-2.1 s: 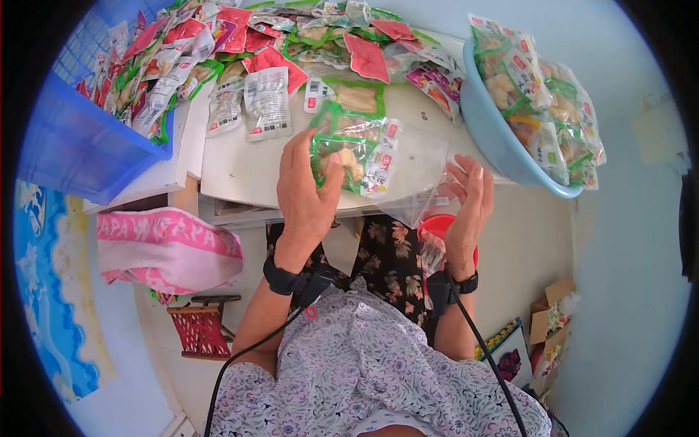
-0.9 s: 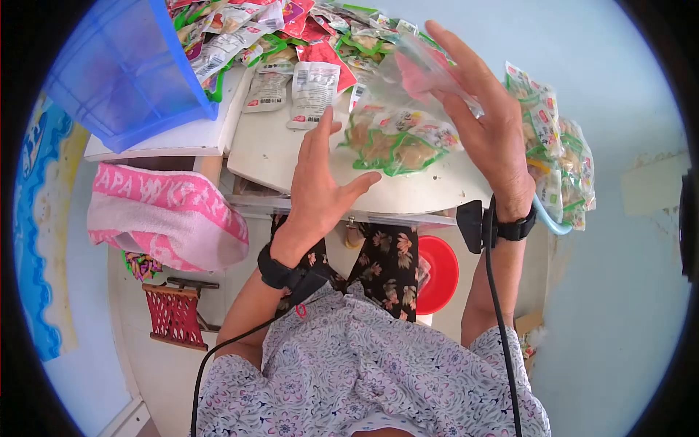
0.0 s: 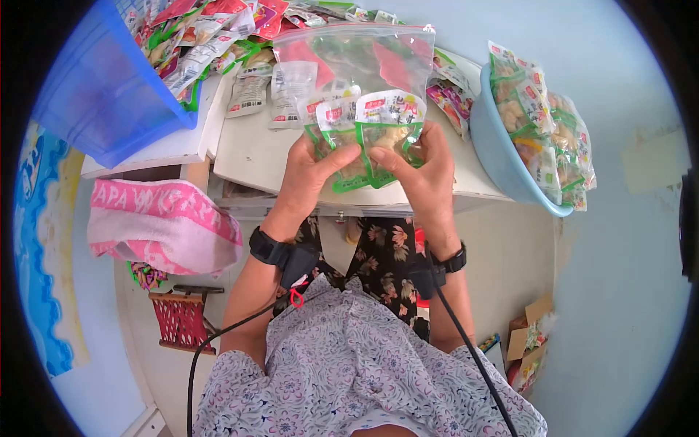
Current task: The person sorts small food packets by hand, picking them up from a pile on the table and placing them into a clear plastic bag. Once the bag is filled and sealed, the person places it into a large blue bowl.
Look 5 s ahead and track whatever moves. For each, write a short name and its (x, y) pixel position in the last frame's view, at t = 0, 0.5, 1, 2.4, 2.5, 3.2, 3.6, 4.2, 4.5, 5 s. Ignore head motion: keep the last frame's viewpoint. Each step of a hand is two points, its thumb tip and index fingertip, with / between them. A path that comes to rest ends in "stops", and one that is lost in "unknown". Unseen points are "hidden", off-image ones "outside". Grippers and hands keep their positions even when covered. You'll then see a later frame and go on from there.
clear zip bag of green snack packets: (358, 111) (351, 105) (387, 137) (380, 140) (380, 144) (387, 144) (392, 142) (399, 133) (414, 131) (417, 131)
left hand: (352, 147)/(349, 127) (365, 168)/(350, 118) (360, 181)/(362, 136) (352, 182)/(357, 139) (348, 185)/(359, 140) (356, 176)/(366, 129) (371, 162)/(376, 129) (372, 112)/(381, 105) (374, 80)/(383, 78) (360, 68)/(371, 66)
right hand: (374, 151)/(399, 131) (368, 137)/(391, 123) (397, 162)/(409, 127) (380, 177)/(400, 131) (379, 183)/(398, 128) (389, 174)/(393, 149) (403, 158)/(409, 128) (446, 119)/(430, 104) (473, 107)/(451, 100) (481, 110)/(463, 104)

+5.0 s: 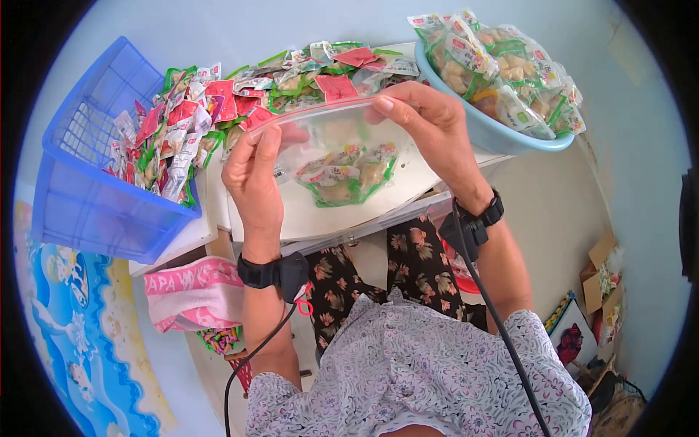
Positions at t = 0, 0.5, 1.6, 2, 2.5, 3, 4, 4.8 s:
clear zip bag of green snack packets: (339, 153) (338, 158) (341, 159) (348, 162) (363, 175) (349, 184) (349, 185) (325, 199)
left hand: (270, 131)/(281, 122) (298, 152)/(316, 145) (295, 142)/(311, 137) (308, 148)/(302, 131) (355, 179)/(341, 142) (340, 198)/(332, 161) (346, 203)/(333, 163) (339, 214)/(327, 175)
right hand: (380, 103)/(369, 106) (375, 131)/(367, 116) (362, 138)/(352, 146) (378, 141)/(386, 158) (374, 157)/(397, 170) (361, 167)/(362, 142) (370, 197)/(362, 161) (365, 206)/(368, 198)

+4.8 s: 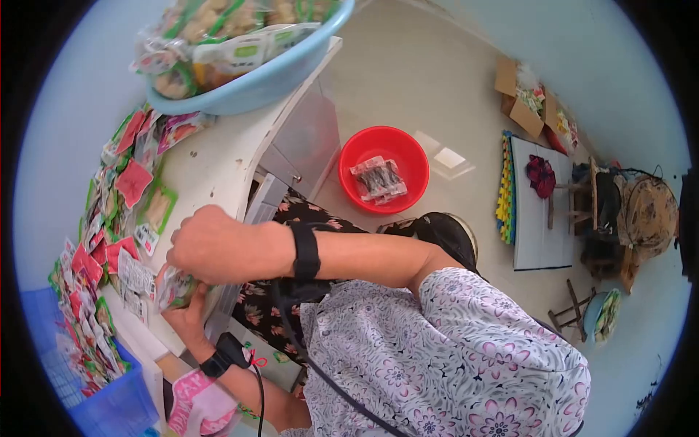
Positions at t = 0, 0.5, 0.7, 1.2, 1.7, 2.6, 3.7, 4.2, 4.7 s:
clear zip bag of green snack packets: (177, 288) (210, 263) (224, 250) (218, 123) hidden outside outside stops
left hand: (201, 283)/(170, 262) (229, 268)/(191, 233) (241, 261)/(203, 219) (217, 220)/(178, 185) (202, 211)/(182, 184) (207, 210)/(188, 184) (189, 256)/(176, 237) (175, 333)/(165, 325) (198, 353)/(192, 351)
right hand: (198, 271)/(195, 262) (225, 242)/(223, 230) (239, 229)/(236, 217) (277, 83)/(287, 69) unknown

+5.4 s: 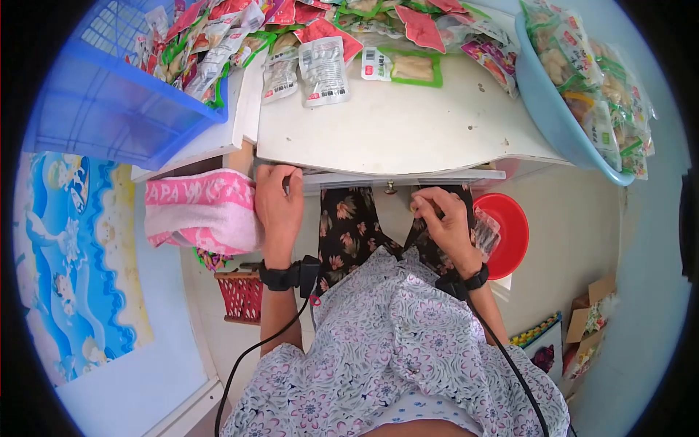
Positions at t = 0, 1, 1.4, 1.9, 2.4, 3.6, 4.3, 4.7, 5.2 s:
clear zip bag with red seal line: hidden (400, 190) (451, 156) (389, 182) (403, 141) (317, 123) (309, 124) (321, 118) (333, 123)
white and purple snack packet: (324, 72) (324, 72) (324, 72) (324, 72) (324, 72) (324, 72) (324, 72) (338, 55) (483, 131)
left hand: (299, 174)/(293, 174) (424, 243)/(431, 228) (396, 182)/(363, 130) (356, 162)/(364, 152) (352, 142)/(349, 119) (383, 126)/(381, 104) (383, 135)/(381, 115) (387, 131)/(380, 108) (419, 134)/(397, 111)
right hand: (419, 201)/(418, 198) (407, 193)/(395, 163) (444, 166)/(436, 135) (446, 169)/(439, 150) (470, 126)/(462, 137) (383, 63)/(391, 55) (323, 80)/(293, 32) (344, 41)/(352, 29) (505, 159)/(506, 148)

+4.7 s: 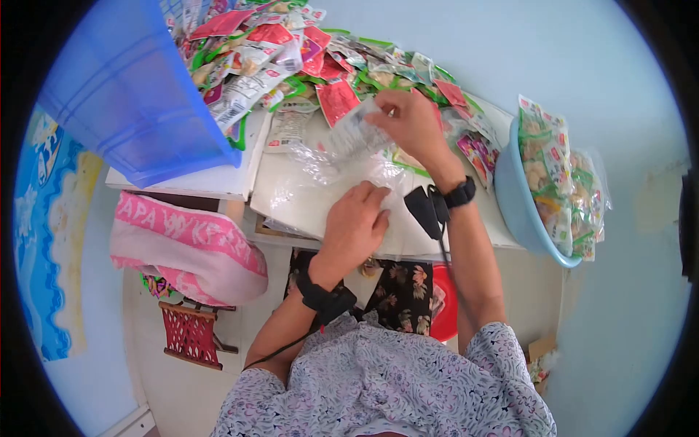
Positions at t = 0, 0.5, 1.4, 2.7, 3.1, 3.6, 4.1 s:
clear zip bag with red seal line: (328, 188) (344, 199) (364, 191) (416, 222) (394, 209) (388, 197) (384, 190)
white and purple snack packet: (358, 129) (462, 223) (458, 237) (439, 243) (400, 211) (391, 182) (381, 174)
left hand: (386, 214)/(386, 193) (414, 223)/(401, 199) (403, 219)/(400, 215) (449, 243)/(442, 244) (446, 236)/(440, 234) (429, 235)/(430, 233) (414, 230)/(413, 227)
right hand: (370, 119)/(379, 109) (478, 250)/(481, 242) (478, 262)/(481, 252) (472, 250)/(466, 246) (441, 229)/(449, 223) (434, 227)/(432, 202) (429, 226)/(420, 210)

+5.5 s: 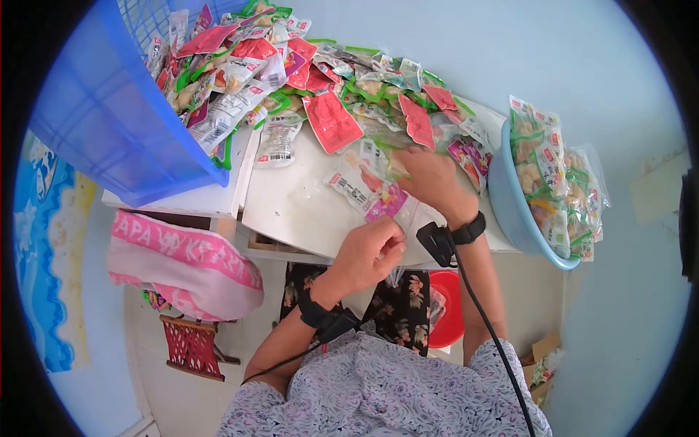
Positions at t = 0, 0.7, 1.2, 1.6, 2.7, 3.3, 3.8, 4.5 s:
clear zip bag with red seal line: (349, 202) (349, 204) (344, 198) (352, 203) (344, 217) (350, 207) (361, 212) (422, 226)
white and purple snack packet: (367, 189) (356, 188) (352, 187) (360, 192) hidden (362, 194) (375, 197) (416, 211)
red snack packet: (332, 121) (327, 122) (334, 104) (380, 101) (364, 103) stops
white and purple snack packet: (278, 140) (278, 140) (278, 140) (278, 140) (274, 155) (338, 127) (436, 235) (422, 274)
left hand: (400, 248)/(396, 242) (401, 249)/(394, 244) (398, 250)/(395, 244) (398, 251)/(394, 246) (397, 252)/(392, 248) (399, 253)/(396, 248) (394, 246)/(399, 237) (428, 283)/(421, 248)
right hand: (401, 178)/(404, 164) (338, 130)/(349, 120) (337, 128)/(345, 116) (388, 109)/(394, 110) (289, 164)/(274, 149) (367, 94)/(364, 93) (484, 213)/(471, 206) (466, 272)/(463, 254)

